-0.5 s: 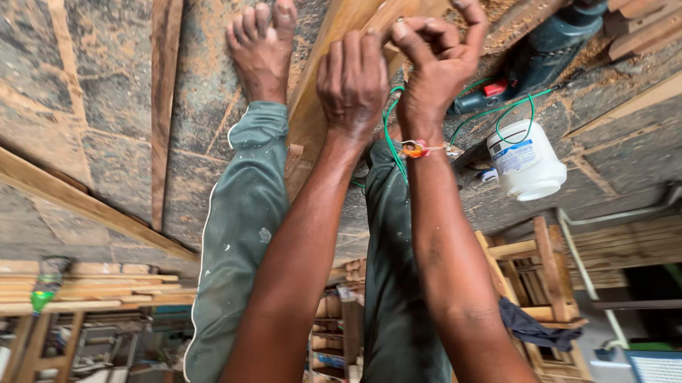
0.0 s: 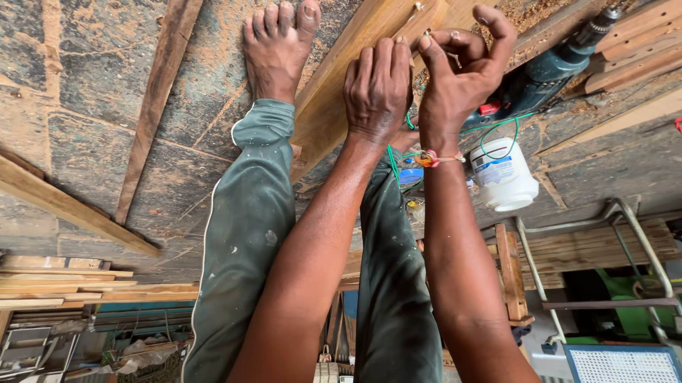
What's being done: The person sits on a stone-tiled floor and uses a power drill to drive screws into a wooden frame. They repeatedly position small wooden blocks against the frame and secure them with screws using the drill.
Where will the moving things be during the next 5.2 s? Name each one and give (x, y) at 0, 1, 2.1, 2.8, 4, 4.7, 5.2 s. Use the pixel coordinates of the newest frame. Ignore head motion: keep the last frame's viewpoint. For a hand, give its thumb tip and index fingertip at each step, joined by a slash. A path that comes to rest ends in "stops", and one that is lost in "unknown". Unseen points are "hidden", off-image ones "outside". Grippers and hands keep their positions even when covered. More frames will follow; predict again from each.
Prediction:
teal power drill with green cord: (541, 77) (541, 77) (589, 152) (465, 281) (435, 199) (441, 201) (446, 196)
small metal screw: (427, 33) hidden (406, 21) (406, 21) hidden hidden hidden
left hand: (404, 51)/(398, 48) (388, 46)/(385, 24) (434, 199)/(411, 180) (421, 186)/(427, 189) (421, 124)/(419, 125) (415, 120)/(417, 122) (424, 113)/(426, 116)
right hand: (424, 35)/(480, 12) (408, 29)/(437, 14) (516, 174)/(536, 163) (410, 299)/(502, 287) (385, 240)/(399, 232) (390, 242)/(407, 234) (395, 239)/(412, 235)

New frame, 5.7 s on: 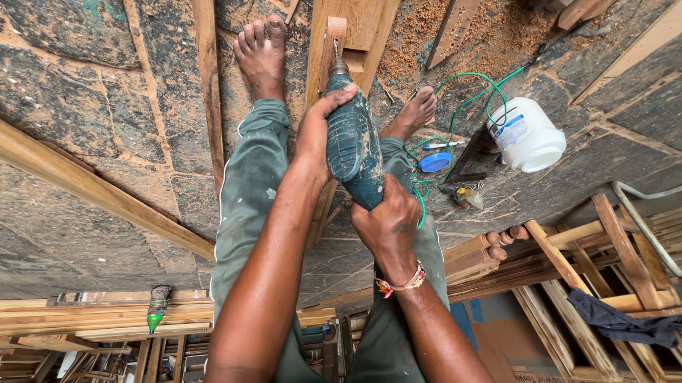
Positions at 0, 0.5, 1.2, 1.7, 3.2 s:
teal power drill with green cord: (353, 140) (353, 118) (355, 113) (352, 110) (373, 141)
left hand: (347, 90)/(353, 90) (372, 127)/(348, 93) (370, 120)/(348, 88) (364, 116)/(341, 87) (312, 106)/(303, 103)
right hand: (363, 192)/(375, 188) (363, 187)/(385, 175) (370, 183)/(389, 171) (365, 181)/(387, 167) (383, 200)/(402, 183)

